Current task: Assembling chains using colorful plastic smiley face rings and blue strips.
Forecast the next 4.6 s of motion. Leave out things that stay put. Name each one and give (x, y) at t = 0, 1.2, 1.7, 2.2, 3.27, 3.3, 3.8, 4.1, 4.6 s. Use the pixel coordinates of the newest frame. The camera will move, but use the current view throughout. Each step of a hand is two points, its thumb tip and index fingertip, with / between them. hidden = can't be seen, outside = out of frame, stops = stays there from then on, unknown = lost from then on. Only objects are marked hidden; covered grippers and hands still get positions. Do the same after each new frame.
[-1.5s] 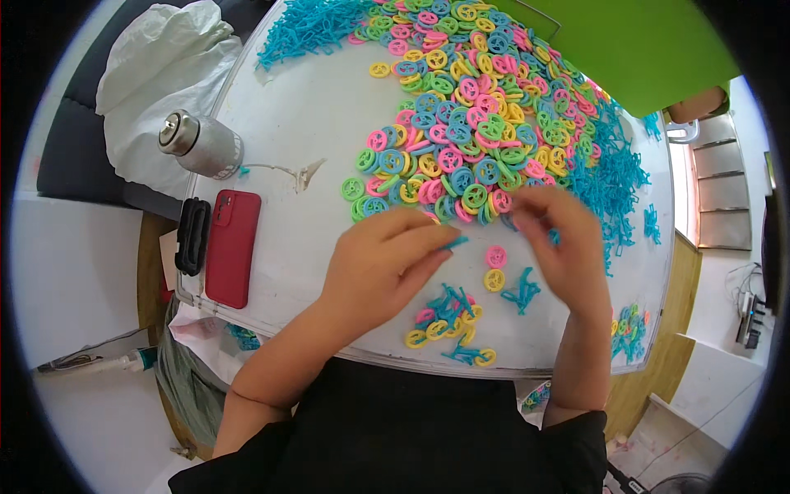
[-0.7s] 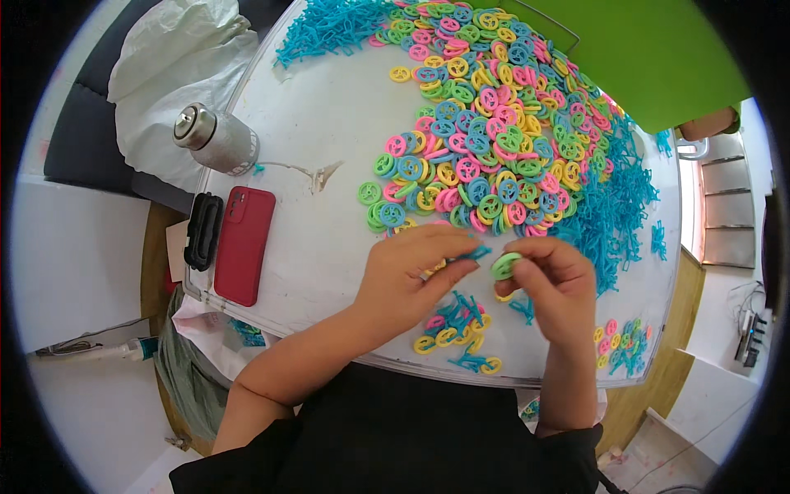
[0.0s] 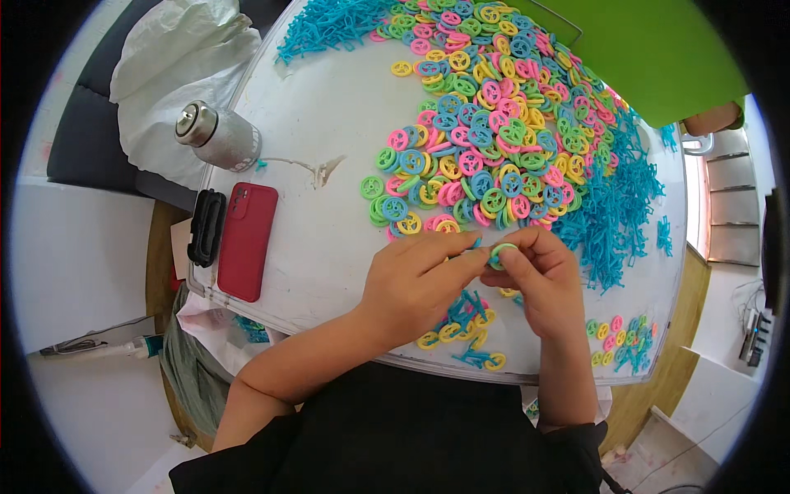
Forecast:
blue plastic strip: (476, 245) (482, 270) (467, 251) (479, 267) (484, 259) (484, 259) (477, 263) (477, 266) (477, 312)
green plastic ring: (502, 256) (505, 263) (485, 267) (490, 296) hidden hidden (467, 288) (469, 285) (470, 305)
green plastic ring: hidden hidden (493, 207) (499, 254) (496, 255) (496, 254) (491, 256) (489, 260) (495, 307)
left hand: (469, 269)/(485, 250) (463, 291)/(481, 273) (450, 248)/(461, 230) (467, 264)/(476, 250) (473, 266)/(475, 255) (472, 267)/(474, 256) (463, 270)/(464, 257) (467, 266)/(464, 255) (472, 306)/(479, 290)
right hand: (506, 247)/(501, 243) (512, 259)/(495, 242) (504, 217)/(507, 197) (501, 257)/(501, 245) (496, 251)/(494, 241) (496, 250)/(493, 239) (489, 275)/(488, 231) (488, 273)/(485, 230) (618, 248)/(624, 224)

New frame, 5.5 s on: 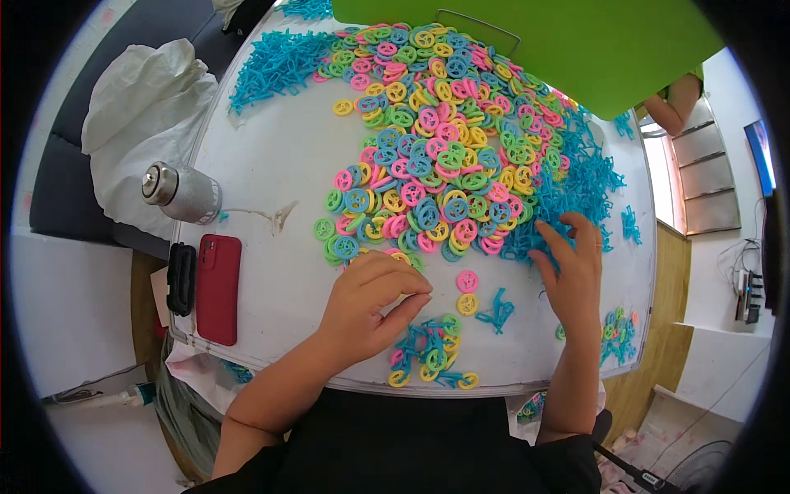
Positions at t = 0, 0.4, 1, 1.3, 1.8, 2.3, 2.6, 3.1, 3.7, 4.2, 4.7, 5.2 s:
blue plastic strip: (501, 306) (502, 311) (540, 288) (523, 317) (538, 308) (419, 262) (405, 250) (440, 277) (455, 289) (430, 290) (439, 286) (428, 288)
pink plastic ring: (468, 282) (468, 282) (468, 282) (468, 282) (468, 282) (468, 282) (463, 283) (466, 278) (459, 276) (458, 285) (459, 282) (450, 283)
blue plastic strip: (490, 319) (495, 321) (535, 301) (506, 316) (466, 325) (466, 325) (466, 325) (466, 325) (466, 325) (466, 325) (466, 325) (472, 320)
left hand: (418, 296)/(425, 288) (419, 297)/(427, 290) (419, 301)/(425, 293) (445, 323)/(460, 297) (457, 318)/(470, 282) (412, 280)/(422, 254) (401, 263)/(403, 241) (430, 289)/(435, 266) (439, 298)/(446, 277) (439, 306)/(436, 273) (441, 295)/(435, 265) (431, 299)/(434, 279)
right hand: (548, 251)/(550, 229) (515, 317)/(513, 298) (558, 290)/(557, 289) (538, 329)/(540, 324) (545, 321)/(550, 313) (508, 271)/(504, 256) (467, 287)/(469, 269) (469, 279)/(465, 267) (465, 271)/(460, 259) (459, 302)/(447, 266) (471, 303)/(462, 258) (486, 335)/(496, 325)

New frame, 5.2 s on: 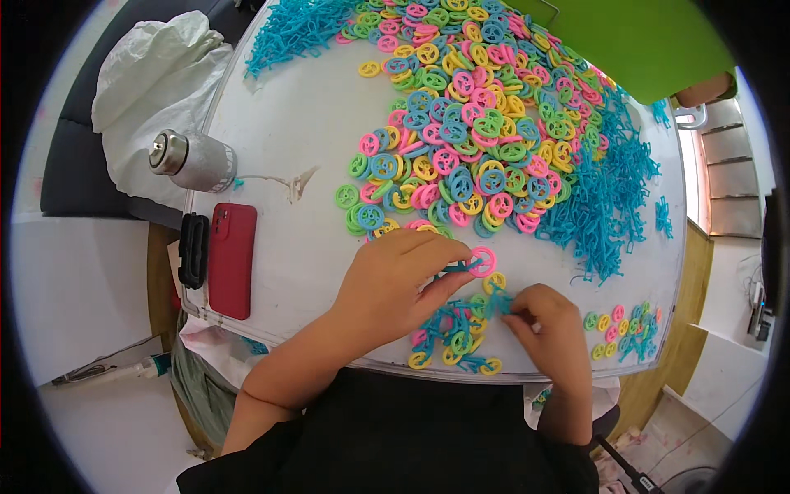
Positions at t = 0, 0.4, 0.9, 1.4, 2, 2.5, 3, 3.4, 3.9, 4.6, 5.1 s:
blue plastic strip: (458, 267) (453, 271) (451, 258) (479, 287) (427, 232) (470, 268) (486, 273) (483, 272) (466, 274) (455, 318) (452, 317)
pink plastic ring: (481, 262) (481, 261) (465, 244) (488, 253) (445, 262) (479, 290) hidden hidden hidden hidden hidden
pink plastic ring: hidden hidden hidden hidden hidden (499, 262) (497, 265) (494, 264) (489, 267) (477, 323) (474, 315)
blue plastic strip: (500, 303) (541, 250) (524, 261) (524, 261) (524, 261) (524, 261) (524, 261) (524, 261) (524, 261) (524, 261) (516, 276)
left hand: (460, 279)/(465, 257) (468, 283)/(465, 234) (461, 273)/(456, 222) (482, 303)/(488, 258) (428, 241)/(428, 218) (460, 273)/(468, 252) (471, 282)/(480, 265) (467, 279)/(471, 268) (467, 276)/(469, 265) (475, 320)/(481, 305) (472, 293)/(481, 264)
right hand: (513, 319)/(524, 310) (557, 277)/(565, 270) (481, 312)/(474, 290) (494, 302)/(497, 286) (476, 233)/(466, 215) (500, 264)/(498, 254) (503, 255)/(499, 256) (500, 266)/(502, 232) (481, 277)/(485, 238) (548, 289)/(546, 263) (539, 286)/(543, 273)

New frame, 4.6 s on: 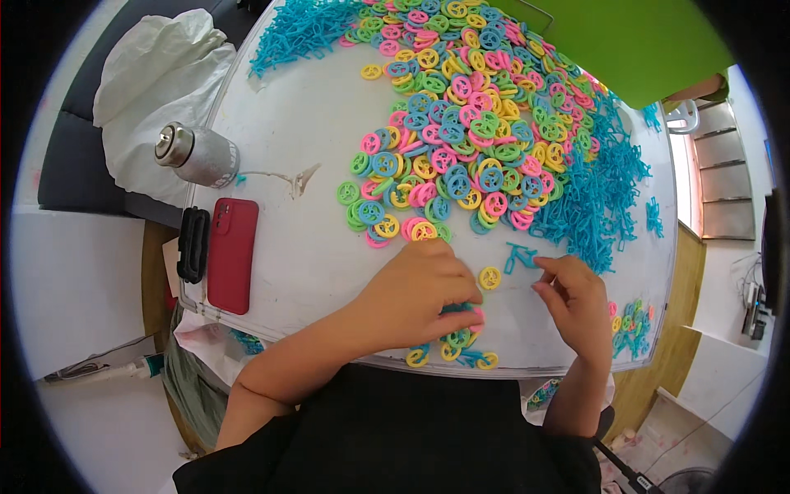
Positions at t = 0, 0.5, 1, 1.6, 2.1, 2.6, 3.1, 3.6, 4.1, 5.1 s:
blue plastic strip: (520, 257) (513, 267) (418, 207) (396, 183) (413, 194) (437, 217) (458, 242) (473, 242) (449, 251) (415, 200)
green plastic ring: hidden hidden hidden (472, 222) (476, 228) (482, 235) (488, 243) (489, 230) (480, 249) (451, 208)
left hand: (473, 313)/(479, 298) (471, 284)/(480, 255) (429, 229)/(432, 198) (396, 206)/(394, 180) (416, 215)/(412, 190) (436, 236)/(435, 210) (460, 256)/(466, 235) (462, 260)/(466, 235) (461, 270)/(457, 234) (405, 207)/(405, 178)
right hand: (543, 285)/(541, 260) (535, 280)/(538, 268) (509, 243)/(503, 218) (515, 237)/(514, 217) (475, 246)/(473, 221) (503, 240)/(493, 219) (496, 241)/(484, 228) (494, 228)/(489, 218) (487, 266)/(477, 227) (453, 258)/(449, 235)

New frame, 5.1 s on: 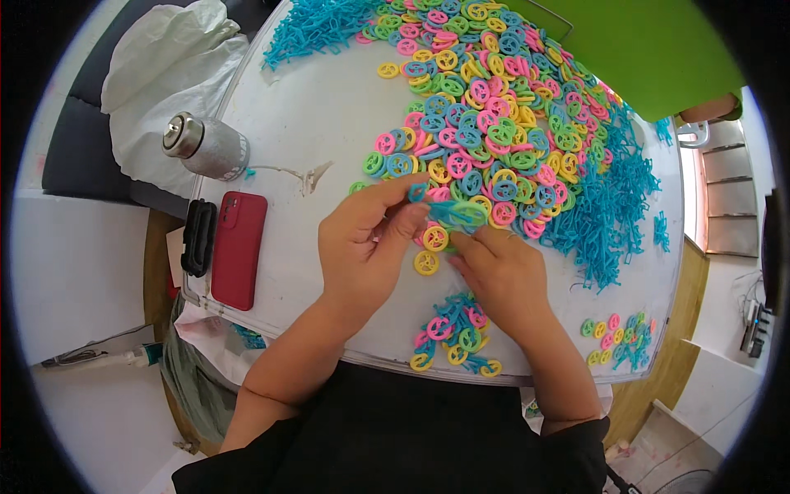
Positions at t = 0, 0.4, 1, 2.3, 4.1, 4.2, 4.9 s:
blue plastic strip: (432, 205) (454, 227) (483, 263) (472, 258) hidden hidden hidden
green plastic ring: (467, 215) (470, 243) (488, 288) (468, 291) hidden hidden hidden
green plastic ring: hidden hidden (503, 251) (494, 258) (438, 335) stops
blue plastic strip: hidden hidden hidden hidden (475, 277) (474, 274) (411, 184)
left hand: (420, 211)/(421, 182) (442, 224)/(441, 203) (474, 267)/(480, 247) (471, 260)/(467, 251) (484, 305)/(497, 261) (483, 303)/(494, 263) (414, 203)/(409, 175)
right hand: (462, 263)/(460, 240) (476, 263)/(477, 245) (504, 242)/(500, 237) (488, 274)/(492, 234) (490, 282)/(496, 264) (489, 287)/(494, 266) (452, 251)/(455, 226)

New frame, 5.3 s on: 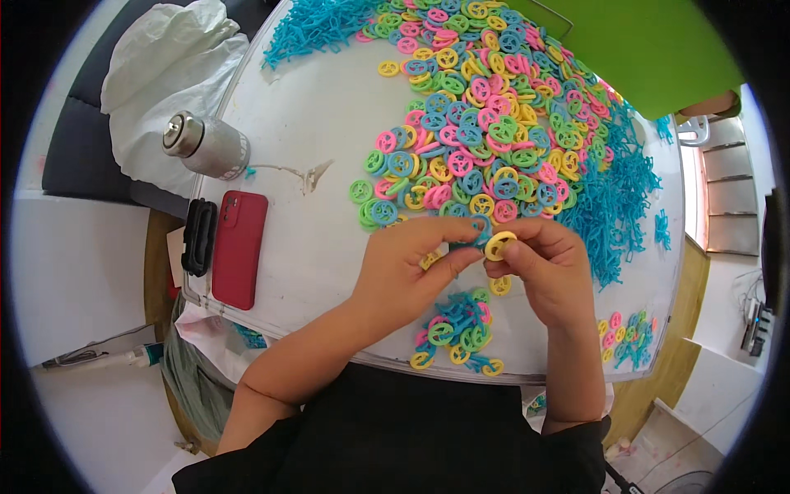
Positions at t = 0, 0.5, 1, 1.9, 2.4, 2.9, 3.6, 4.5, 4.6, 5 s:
blue plastic strip: (475, 236) (483, 239) (468, 257) (489, 247) (383, 187) (451, 230) (483, 267) (491, 262) (489, 263) (483, 256)
yellow plastic ring: (500, 246) (497, 237) (496, 254) (516, 242) (421, 205) (478, 246) (497, 288) hidden hidden hidden
yellow plastic ring: (431, 259) (431, 259) (431, 259) (427, 262) (426, 263) (510, 262) (501, 247) (502, 245) (504, 241) (496, 246)
left hand: (468, 253)/(468, 228) (468, 260)/(475, 244) (472, 276)/(472, 236) (472, 284)/(490, 245) (364, 179)/(367, 149) (440, 226)/(442, 205) (471, 256)/(478, 244) (475, 266)/(478, 253) (476, 269)/(481, 256) (467, 264)/(469, 249)
right hand: (508, 243)/(501, 220) (506, 229)/(500, 229) (497, 268)/(487, 227) (525, 222)/(507, 216) (442, 274)/(436, 257) (516, 260)/(511, 250) (510, 244)/(510, 245) (504, 239)/(500, 224) (507, 238)/(503, 217) (489, 269)/(488, 224)

